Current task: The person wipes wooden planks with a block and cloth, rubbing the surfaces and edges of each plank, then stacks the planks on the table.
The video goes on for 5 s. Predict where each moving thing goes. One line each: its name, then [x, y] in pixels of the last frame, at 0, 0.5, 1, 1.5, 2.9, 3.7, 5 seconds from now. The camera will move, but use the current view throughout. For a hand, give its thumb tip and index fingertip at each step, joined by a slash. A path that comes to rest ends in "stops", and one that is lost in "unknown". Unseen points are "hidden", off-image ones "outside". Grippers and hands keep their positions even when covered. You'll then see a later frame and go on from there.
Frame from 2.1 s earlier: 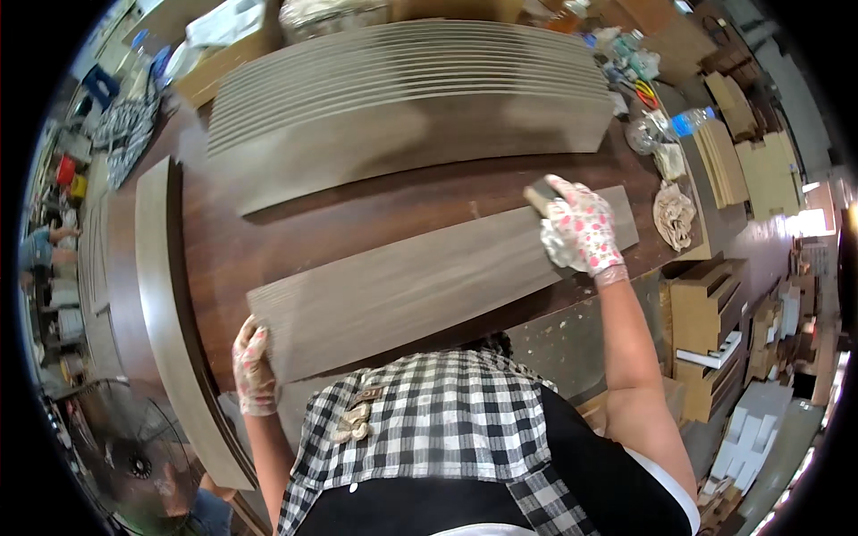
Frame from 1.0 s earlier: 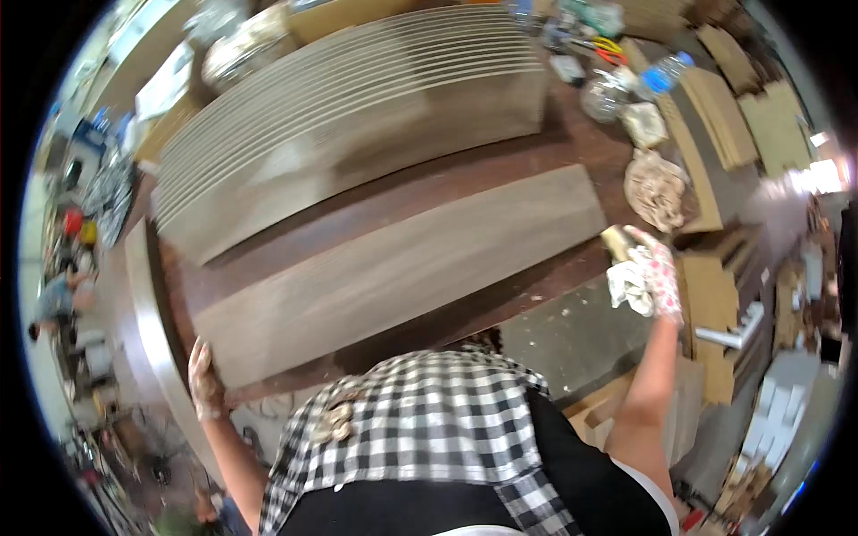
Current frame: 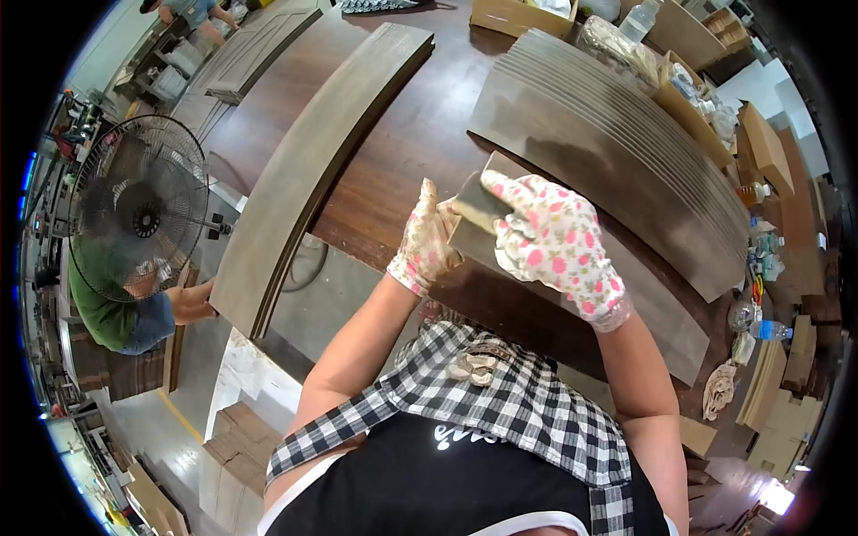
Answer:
yellow and dark sanding block: [481, 201] [616, 352] [629, 368] [605, 260] [302, 166] [520, 217] [692, 406]
white cloth: [511, 249] [609, 396] [604, 406] [605, 313] [323, 199] [527, 274] [660, 412]
grey-brown wooden plank: [597, 275] [586, 260] [581, 263] [517, 192] [343, 195] [356, 152] [356, 152]
pair of grey-brown wooden planks: [617, 181] [617, 181] [617, 181] [617, 181] [617, 181] [617, 181] [617, 294]
left hand: [429, 179]/[485, 202] [458, 173]/[467, 178] [448, 186]/[455, 178] [285, 259]/[287, 241] [275, 328]/[280, 316] [418, 212]/[430, 207] [379, 187]/[379, 171]
right hand: [507, 237]/[490, 195] [637, 360]/[615, 332] [638, 383]/[613, 366] [631, 269]/[603, 244] [314, 188]/[302, 157] [549, 231]/[511, 210] [682, 413]/[683, 395]

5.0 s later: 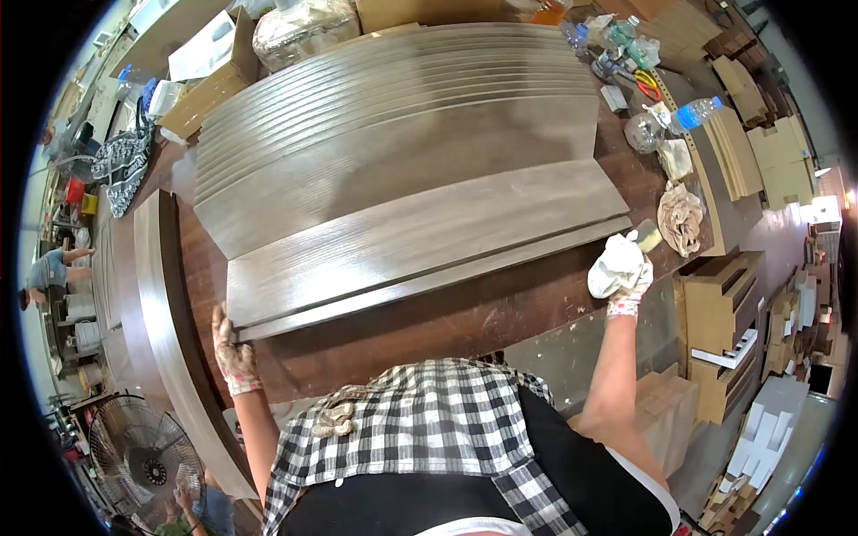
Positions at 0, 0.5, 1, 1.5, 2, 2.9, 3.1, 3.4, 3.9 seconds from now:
yellow and dark sanding block: [646, 236] [549, 230] [615, 188] [630, 227] [527, 214] [298, 280] [399, 244] [362, 267] [452, 228]
white cloth: [617, 267] [548, 284] [609, 228] [621, 267] [537, 268] [346, 318] [436, 292] [406, 313] [479, 280]
pair of grey-brown wooden planks: [422, 241] [420, 263] [401, 271] [406, 296] [388, 298] [415, 290] [409, 286] [452, 283] [447, 286]
left hand: [222, 319]/[218, 305] [242, 335]/[237, 324] [255, 322]/[240, 308] [270, 361]/[250, 346] [276, 352]/[255, 338] [342, 340]/[323, 325] [342, 345]/[324, 331] [335, 349]/[318, 333] [280, 351]/[266, 335]
right hand: [642, 250]/[628, 234] [564, 249]/[576, 213] [624, 204]/[621, 195] [635, 240]/[632, 230] [538, 226]/[540, 193] [317, 287]/[310, 258] [407, 260]/[402, 226] [395, 277]/[386, 254] [480, 248]/[471, 225]

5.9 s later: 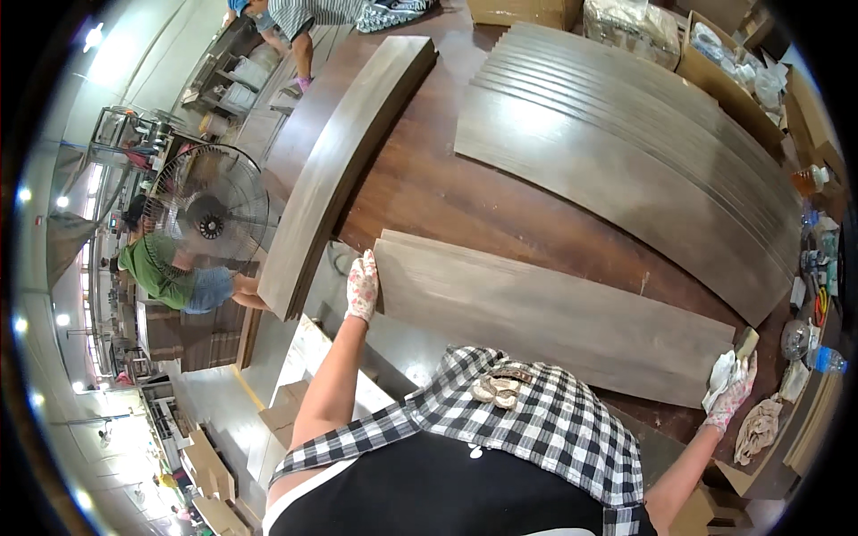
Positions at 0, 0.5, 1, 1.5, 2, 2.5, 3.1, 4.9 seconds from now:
yellow and dark sanding block: [745, 343] [763, 386] [734, 414] [674, 373] [694, 276] [431, 146] [397, 140] [766, 399]
white cloth: [720, 378] [729, 416] [717, 433] [632, 388] [656, 318] [462, 189] [429, 176] [726, 405]
pair of grey-brown wooden planks: [543, 315] [551, 307] [565, 301] [580, 281] [465, 255] [339, 205] [352, 170] [414, 159]
left hand: [372, 260]/[366, 258] [352, 214]/[380, 208] [373, 197]/[402, 192] [367, 163]/[396, 159] [285, 276]/[308, 253] [275, 356]/[283, 350] [296, 316]/[297, 310] [402, 159]/[428, 145]
right hand: [745, 361]/[751, 349] [754, 404]/[751, 386] [728, 425]/[737, 416] [660, 393]/[666, 367] [695, 311]/[688, 267] [447, 151]/[437, 142] [413, 141]/[408, 133] [734, 393]/[737, 396]

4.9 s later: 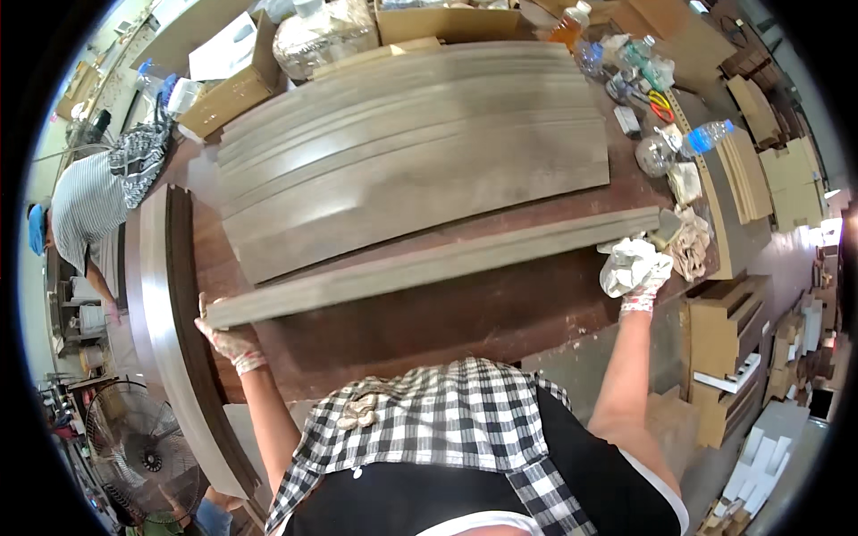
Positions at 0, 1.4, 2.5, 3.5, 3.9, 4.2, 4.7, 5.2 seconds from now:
yellow and dark sanding block: [664, 226] [655, 197] [301, 296] [474, 258] [459, 262] [603, 221] [473, 255] [638, 224]
white cloth: [627, 265] [631, 261] [362, 325] [507, 309] [497, 314] [614, 274] [512, 301] [634, 276]
grey-brown wooden plank: [436, 265] [433, 281] [459, 298] [461, 305] [457, 304] [446, 307] [446, 308] [438, 301]
grey-brown wooden plank: [436, 272] [404, 324] stops
grey-brown wooden plank: [436, 279] [432, 343] stops
left hand: [197, 321]/[206, 294] [254, 319]/[242, 311] [321, 327]/[302, 317] [311, 340]/[294, 324] [281, 341]/[263, 327] [265, 342]/[249, 329] [260, 346]/[245, 334] [251, 337]/[236, 326]
right hand: [626, 251]/[631, 250] [644, 220]/[643, 216] [328, 308]/[317, 283] [500, 279]/[493, 248] [486, 293]/[472, 255] [603, 239]/[606, 210] [500, 283]/[488, 253] [647, 232]/[653, 216]

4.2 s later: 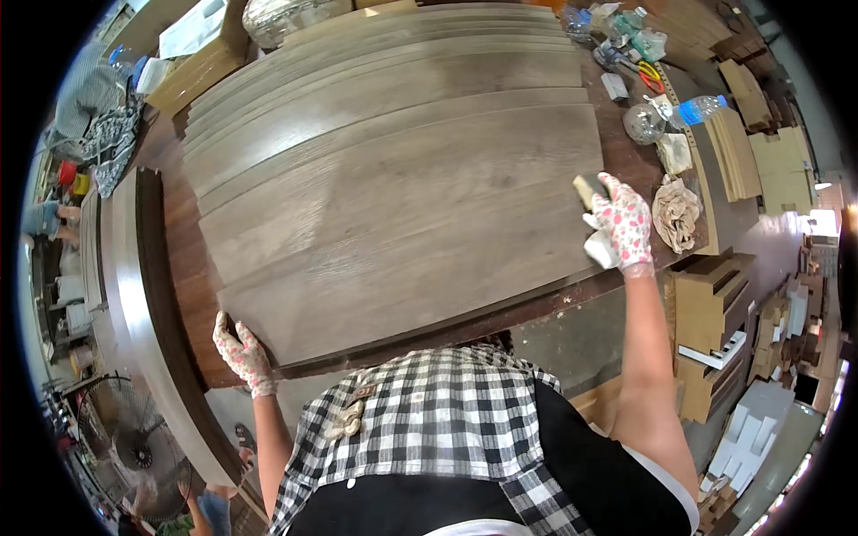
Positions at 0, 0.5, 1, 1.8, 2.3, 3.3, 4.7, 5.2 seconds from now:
yellow and dark sanding block: [590, 190] [448, 225] [626, 195] [689, 268] [561, 278] [408, 195] [284, 203] [332, 245]
white cloth: [601, 247] [491, 275] [622, 249] [654, 312] [551, 320] [424, 270] [281, 283] [340, 305]
grey-brown wooden plank: [422, 279] [422, 279] [414, 272] [408, 271] [392, 283] [231, 321] [142, 357] [142, 357]
left hand: [236, 326]/[220, 314] [231, 331]/[216, 320] [223, 322]/[207, 312] [249, 316]/[231, 306] [296, 321]/[269, 305] [205, 403]/[192, 400] [271, 315]/[257, 295] [360, 310]/[333, 260]
right hand: [590, 209]/[594, 179] [479, 255]/[465, 223] [636, 204]/[643, 188] [676, 289]/[664, 268] [566, 288]/[550, 262] [423, 231]/[405, 185] [293, 230]/[287, 191] [350, 273]/[355, 213]

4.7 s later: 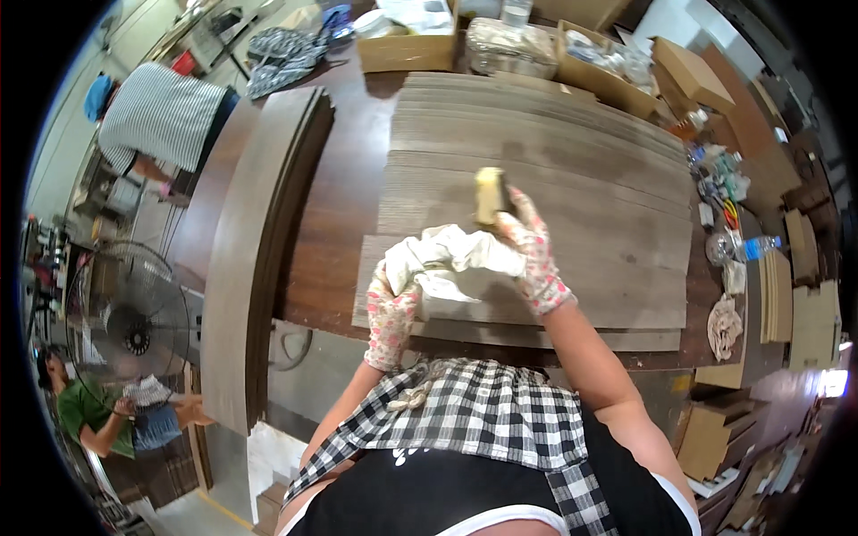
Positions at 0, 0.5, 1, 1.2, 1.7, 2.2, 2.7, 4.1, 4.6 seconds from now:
yellow and dark sanding block: [492, 196] [528, 242] [498, 258] [533, 236] [680, 271] [686, 279] [628, 283] [482, 275] [553, 280]
white cloth: [449, 257] [501, 295] [489, 310] [521, 297] [657, 311] [668, 314] [620, 328] [496, 314] [561, 319]
grey-brown wooden plank: [530, 285] [530, 285] [530, 285] [530, 285] [513, 291] [523, 295] [508, 301] [551, 316] [532, 321]
grey-brown wooden plank: [523, 335] [523, 335] [523, 335] [523, 335] [523, 335] [523, 335] [503, 342] [586, 354] [523, 362]
left hand: [417, 281]/[409, 259] [510, 307]/[497, 261] [488, 317]/[491, 309] [481, 309]/[489, 298] [358, 280]/[343, 258] [350, 272]/[336, 248] [350, 287]/[335, 263] [410, 314]/[398, 301] [441, 330]/[443, 311]
right hand: [494, 219]/[494, 189] [535, 268]/[551, 228] [506, 281]/[517, 240] [536, 257]/[547, 226] [675, 278]/[680, 271] [686, 287]/[680, 287] [633, 296]/[644, 274] [507, 290]/[507, 266] [568, 290]/[566, 275]

